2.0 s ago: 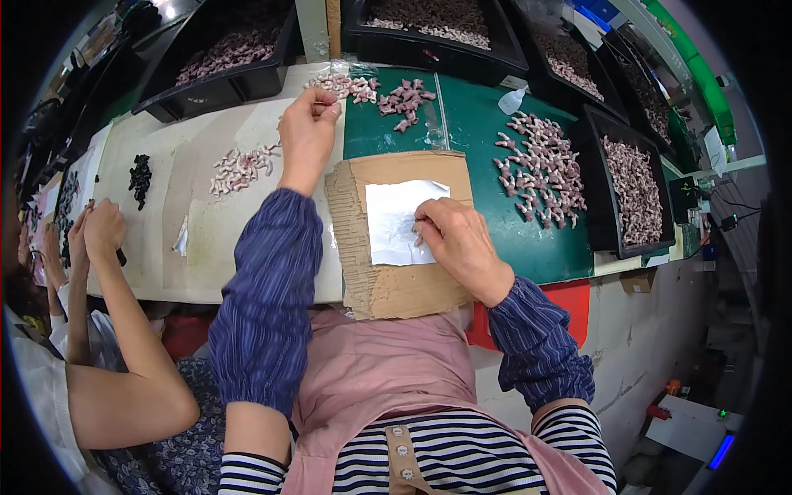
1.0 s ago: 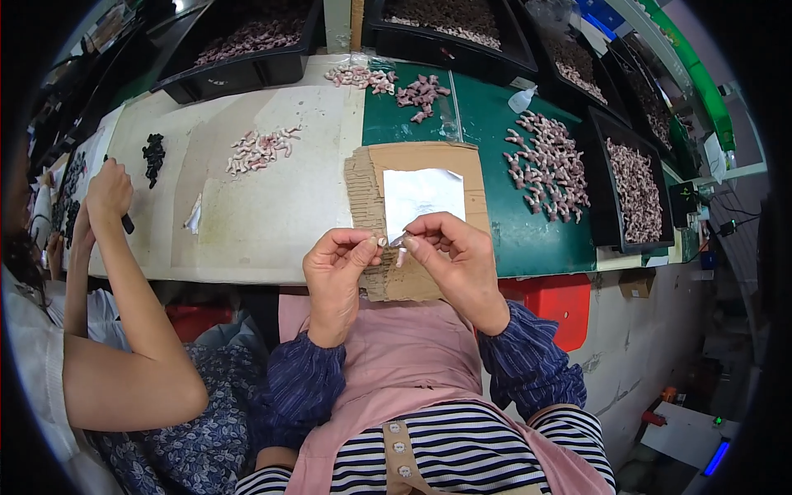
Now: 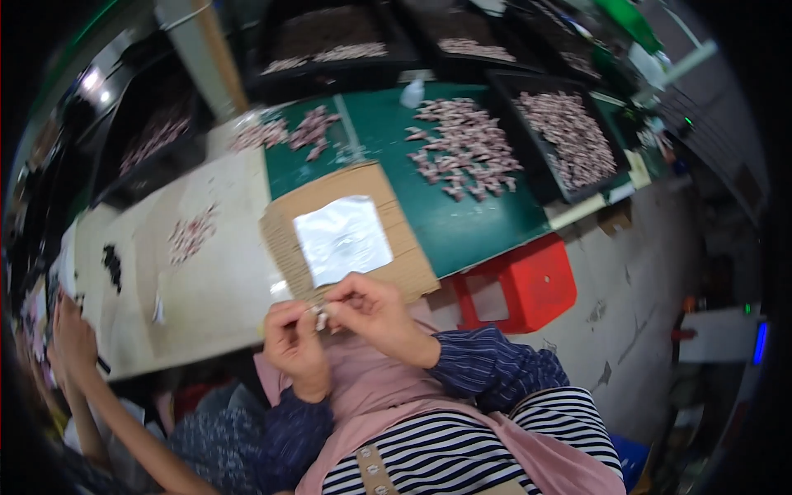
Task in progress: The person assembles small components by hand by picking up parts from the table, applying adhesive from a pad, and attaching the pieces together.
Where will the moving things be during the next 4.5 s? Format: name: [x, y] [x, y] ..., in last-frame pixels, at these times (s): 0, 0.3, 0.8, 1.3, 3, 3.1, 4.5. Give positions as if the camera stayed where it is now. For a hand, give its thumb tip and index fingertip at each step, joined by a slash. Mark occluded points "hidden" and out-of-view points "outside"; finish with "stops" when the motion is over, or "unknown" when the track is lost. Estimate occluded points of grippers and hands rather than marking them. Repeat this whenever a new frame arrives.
small mauve figure body: [324, 308] [373, 255] [447, 196] hidden hidden hidden hidden
small pale limb part: [318, 316] [366, 261] [440, 197] hidden hidden hidden hidden
small mauve figure body: hidden hidden hidden [333, 115] [352, 237] [352, 240] [331, 273]
small pale limb part: hidden hidden [275, 267] [264, 248] [319, 294] [321, 295] [325, 279]
left hand: [308, 309]/[303, 310] [323, 294]/[317, 283] [267, 274]/[267, 265] [262, 253]/[263, 247] [316, 298]/[315, 290] [319, 299]/[318, 291] [324, 288]/[319, 280]
right hand: [331, 300]/[328, 296] [382, 258]/[381, 254] [456, 204]/[457, 194] [341, 119]/[337, 111] [363, 243]/[362, 239] [362, 245]/[361, 241] [340, 278]/[338, 269]

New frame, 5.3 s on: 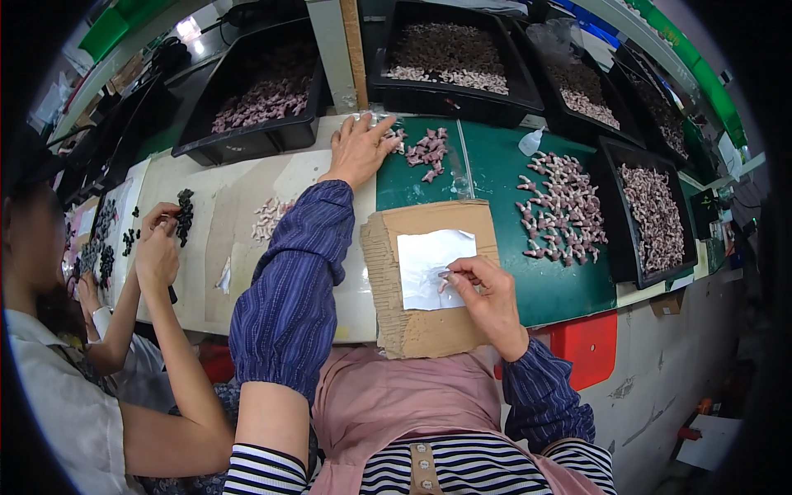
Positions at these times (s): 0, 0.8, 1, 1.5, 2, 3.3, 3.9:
pile of pale pink limb parts: [374, 134] [350, 195] stops
small mauve figure body: [445, 273] [458, 280] [459, 278] [459, 274] [447, 272] [419, 303] [420, 315]
small pale limb part: [442, 286] [455, 291] [457, 289] [456, 287] [446, 284] [419, 315] [419, 327]
small pale limb part: hidden hidden hidden [328, 213] [349, 249] [407, 304] [412, 315]
left hand: [385, 142]/[384, 118] [331, 201]/[343, 174] [318, 213]/[323, 194] [333, 221]/[327, 214] [343, 254]/[341, 244] [400, 311]/[399, 301] [402, 317]/[404, 312]
right hand: [450, 279]/[451, 268] [466, 284]/[464, 275] [465, 281]/[465, 273] [465, 277]/[467, 269] [456, 273]/[453, 266] [429, 301]/[428, 290] [428, 317]/[428, 309]

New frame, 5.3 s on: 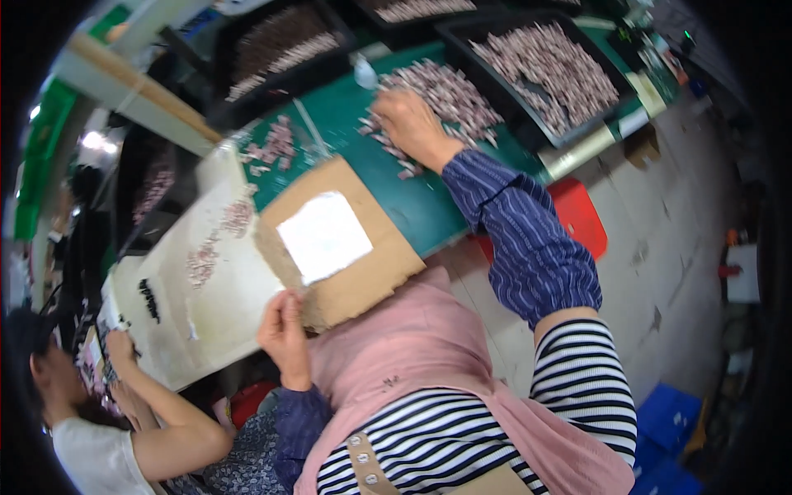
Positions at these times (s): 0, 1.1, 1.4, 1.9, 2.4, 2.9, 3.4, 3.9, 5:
cardboard with white glue pad: [334, 244] [334, 244] [334, 244] [334, 244] [329, 249] [327, 243] [330, 248] [332, 237] [347, 225]
black bin of assembled figures: [542, 74] [542, 74] [542, 74] [542, 74] [542, 74] [542, 74] [542, 74] [543, 67] [548, 58]
pile of assembled mauve figures: [436, 109] [436, 109] [436, 109] [436, 109] [436, 109] [436, 109] [436, 109] [436, 109] [435, 93]
left hand: [289, 300]/[290, 290] [256, 300]/[256, 295] [262, 317]/[261, 312] [262, 300]/[259, 294] [282, 304]/[270, 292] [272, 298]/[262, 285] [271, 286]/[262, 279] [281, 283]/[268, 269] [306, 267]/[293, 253]
right hand: [384, 116]/[381, 112] [392, 263]/[395, 266] [388, 281]/[392, 285] [398, 328]/[401, 326] [417, 287]/[421, 288] [463, 291]/[467, 292] [548, 196]/[548, 188] [499, 96]/[507, 89] [416, 133]/[400, 113]

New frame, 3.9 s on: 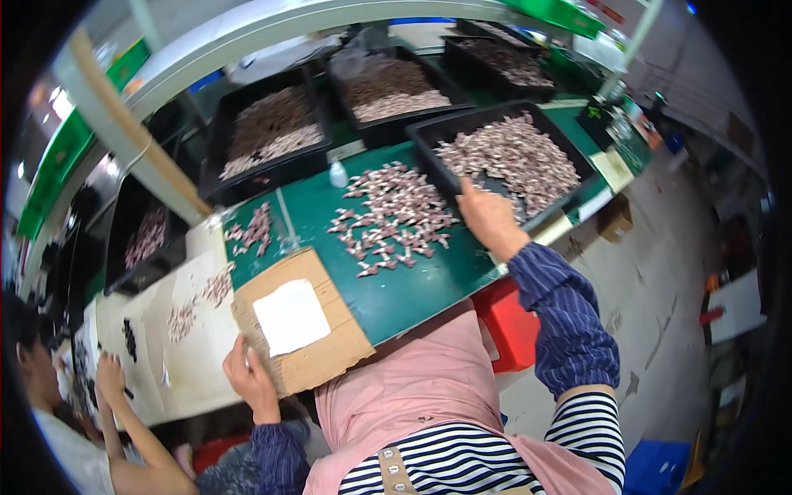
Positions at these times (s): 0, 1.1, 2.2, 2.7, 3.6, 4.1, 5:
cardboard with white glue pad: [298, 321] [311, 312] [335, 295] stops
pile of pale pink limb parts: [218, 288] [218, 288] [218, 288] [218, 288] [218, 288] [218, 286] [240, 262]
pile of mauve body parts: [254, 230] [254, 230] [261, 233] [281, 218] [284, 221] [277, 226] [277, 226]
pile of assembled mauve figures: [394, 214] [402, 196] [409, 186] stops
left hand: [251, 353]/[241, 338] [274, 343]/[264, 329] [241, 237]/[233, 225] [278, 216]/[267, 208] [279, 232]/[264, 221] [234, 286]/[212, 278] [200, 297]/[186, 295]
right hand: [459, 199]/[469, 191] [381, 232]/[369, 213] [339, 214]/[320, 204] [286, 210]/[279, 210] [309, 208]/[301, 203] stops

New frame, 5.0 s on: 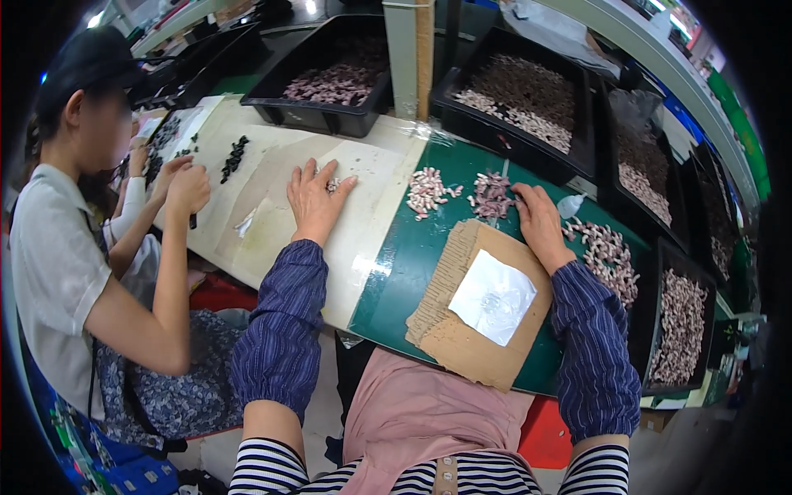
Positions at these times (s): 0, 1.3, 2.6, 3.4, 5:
pile of pale pink limb parts: [324, 186] [363, 231] stops
small mauve figure body: hidden [551, 315] [533, 333] [536, 325] [504, 298]
small pale limb part: hidden [346, 251] [369, 293] [427, 322] [468, 332]
left hand: [346, 180]/[331, 164] [337, 260]/[340, 245] [360, 289]/[361, 285] [425, 325]/[426, 315] [459, 338]/[461, 329]
right hand: [522, 203]/[517, 188] [556, 312]/[554, 305] [540, 328]/[535, 326] [544, 319]/[539, 313] [511, 305]/[514, 302]

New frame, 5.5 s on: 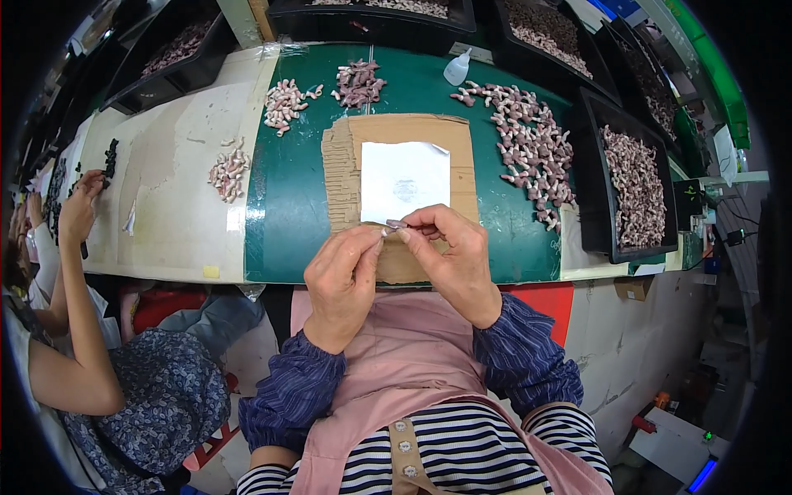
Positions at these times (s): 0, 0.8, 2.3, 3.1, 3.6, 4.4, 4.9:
small mauve figure body: [395, 224] [415, 197] [412, 189] [396, 235] [413, 246] hidden hidden
small pale limb part: [385, 231] [407, 209] [411, 201] [396, 250] [412, 262] hidden hidden
small pale limb part: hidden hidden [368, 229] [389, 239] [406, 249] hidden hidden
left hand: [374, 243]/[376, 233] [347, 172]/[344, 160] [360, 235]/[364, 223] [380, 245]/[381, 237] [395, 258]/[398, 252] [353, 241]/[355, 232] [315, 242]/[316, 233]
right hand: [404, 232]/[410, 223] [419, 207]/[419, 199] [421, 185]/[424, 182] [408, 234]/[408, 224] [418, 250]/[417, 242] [493, 134]/[491, 130] [388, 94]/[383, 87]

